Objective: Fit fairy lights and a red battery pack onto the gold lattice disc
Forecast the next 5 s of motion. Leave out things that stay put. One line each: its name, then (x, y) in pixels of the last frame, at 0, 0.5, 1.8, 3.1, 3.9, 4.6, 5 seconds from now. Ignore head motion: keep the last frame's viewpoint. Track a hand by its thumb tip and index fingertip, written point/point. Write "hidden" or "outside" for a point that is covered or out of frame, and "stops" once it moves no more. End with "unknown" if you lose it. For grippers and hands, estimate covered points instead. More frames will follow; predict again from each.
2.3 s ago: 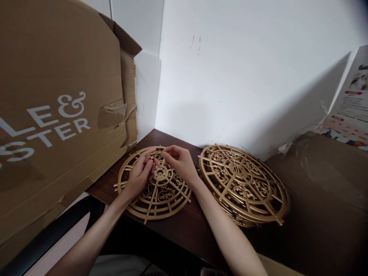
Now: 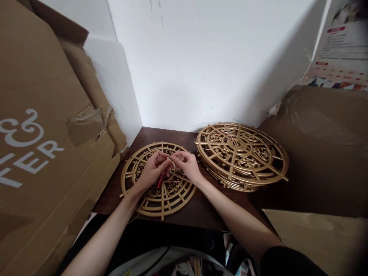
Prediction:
red cylindrical battery pack: (162, 176) (162, 175) (152, 170) (151, 169) (152, 171) (155, 173) (155, 170)
thin gold fairy light wire: (170, 157) (170, 158) (155, 180) (154, 180) (155, 181) (156, 184) (157, 181)
left hand: (173, 161)/(168, 159) (173, 162)/(170, 158) (153, 150)/(148, 155) (154, 151)/(148, 156) (156, 151)/(150, 157) stops
right hand: (170, 158)/(171, 160) (171, 157)/(172, 161) (155, 184)/(160, 186) (155, 184)/(159, 186) (155, 186)/(161, 188) (156, 185)/(162, 186) (156, 183)/(163, 185)

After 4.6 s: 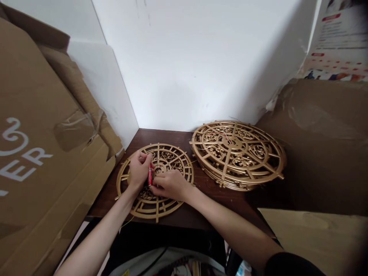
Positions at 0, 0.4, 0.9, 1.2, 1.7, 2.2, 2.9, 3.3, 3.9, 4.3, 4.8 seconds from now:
red cylindrical battery pack: (150, 174) (150, 172) (150, 174) (150, 174) (149, 173) (144, 174) (147, 172) (148, 163) (149, 166) (143, 166) (142, 166)
thin gold fairy light wire: (151, 185) (152, 182) (152, 185) (152, 185) (152, 184) (165, 153) (164, 151) (165, 157) (165, 161) (164, 160) (157, 164)
left hand: (153, 154)/(147, 158) (153, 153)/(146, 158) (153, 153)/(146, 158) (154, 154)/(147, 158) (153, 154)/(146, 158) (149, 152)/(141, 158) (150, 152)/(151, 154) (160, 158)/(158, 160) (162, 166)/(161, 161) (159, 164)/(156, 160) (159, 164)/(156, 160)
right hand: (150, 186)/(157, 187) (151, 184)/(158, 186) (150, 185)/(157, 187) (151, 186)/(158, 187) (151, 186)/(159, 189) (169, 153)/(168, 158) (168, 153)/(167, 155) (170, 153)/(170, 151) (169, 160)/(177, 137) (170, 163)/(164, 156) (159, 173)/(159, 172)

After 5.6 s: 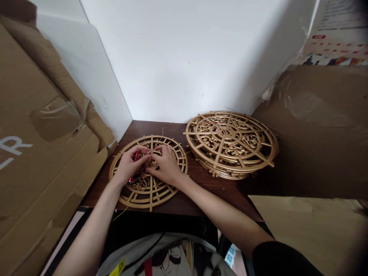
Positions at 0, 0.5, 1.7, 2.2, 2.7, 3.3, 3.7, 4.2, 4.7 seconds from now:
red cylindrical battery pack: (136, 159) (135, 162) (130, 160) (131, 165) (131, 176) (128, 176) (127, 176) (137, 166) (133, 165)
thin gold fairy light wire: (151, 156) (151, 158) (151, 154) (155, 152) (152, 152) (149, 157) (148, 157) (155, 154) (155, 149)
left hand: (151, 157)/(148, 152) (152, 157)/(149, 153) (147, 153)/(140, 145) (146, 154)/(148, 154) (150, 157)/(155, 152) (146, 156)/(148, 154) (144, 154)/(146, 152) (155, 161)/(154, 156) (151, 157)/(150, 157)
right hand: (147, 170)/(150, 164) (149, 166)/(152, 165) (154, 154)/(157, 157) (156, 148)/(159, 151) (151, 155)/(151, 159) (150, 164)/(148, 167) (149, 164)/(147, 163) (156, 148)/(151, 155) (159, 145)/(156, 147)

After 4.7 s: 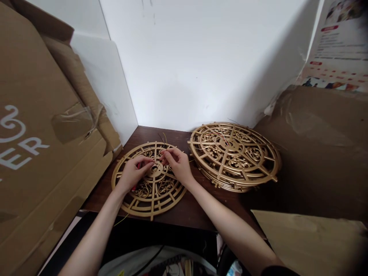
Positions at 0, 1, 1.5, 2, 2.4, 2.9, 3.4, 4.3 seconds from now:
red cylindrical battery pack: (137, 170) (137, 174) (133, 175) (148, 166) (148, 176) hidden hidden (154, 168)
thin gold fairy light wire: (160, 155) (161, 152) (161, 154) (164, 151) (164, 153) (167, 152) (164, 153) (157, 162)
left hand: (155, 163)/(154, 163) (153, 158)/(151, 154) (142, 154)/(142, 145) (148, 165)/(149, 152) (159, 162)/(158, 153) (163, 167)/(167, 165) (156, 162)/(158, 155) (158, 165)/(152, 156)
right hand: (165, 152)/(162, 154) (169, 147)/(164, 148) (163, 153)/(163, 155) (165, 153)/(164, 154) (168, 150)/(166, 150) (171, 148)/(168, 146) (167, 150)/(164, 150) (158, 161)/(156, 164)

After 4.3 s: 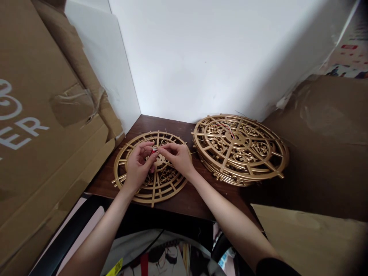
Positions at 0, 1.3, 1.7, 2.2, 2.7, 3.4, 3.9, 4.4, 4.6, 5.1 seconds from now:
red cylindrical battery pack: (154, 156) hidden hidden hidden hidden (142, 151) (147, 154) (141, 153) (143, 154) (144, 154)
thin gold fairy light wire: (158, 150) (169, 141) (170, 139) (159, 147) (164, 143) (154, 150) stops
left hand: (159, 153)/(153, 144) (163, 158)/(165, 153) (162, 156)/(164, 156) (161, 155)/(163, 155) (161, 156)/(163, 155) (152, 150)/(151, 147) (155, 152)/(155, 151) (153, 152)/(149, 148) (156, 153)/(151, 148) (157, 154)/(152, 150)
right hand: (159, 149)/(157, 152) (173, 135)/(169, 137) (174, 136)/(171, 131) (158, 149)/(158, 148) (167, 141)/(167, 138) (156, 152)/(156, 155) stops

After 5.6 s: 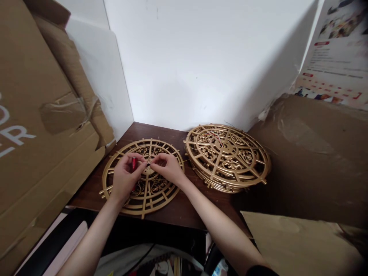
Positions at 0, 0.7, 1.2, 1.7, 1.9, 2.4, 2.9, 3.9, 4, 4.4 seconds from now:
red cylindrical battery pack: (134, 163) (135, 163) (135, 163) (133, 165) (134, 164) (132, 163) (134, 164) (146, 168) stops
left hand: (148, 164)/(142, 159) (149, 163)/(142, 158) (149, 162)/(143, 160) (146, 161)/(141, 159) (147, 162)/(142, 159) (146, 161)/(141, 159) (148, 162)/(143, 159) (148, 162)/(150, 157) (149, 162)/(151, 158) (148, 163)/(148, 161)

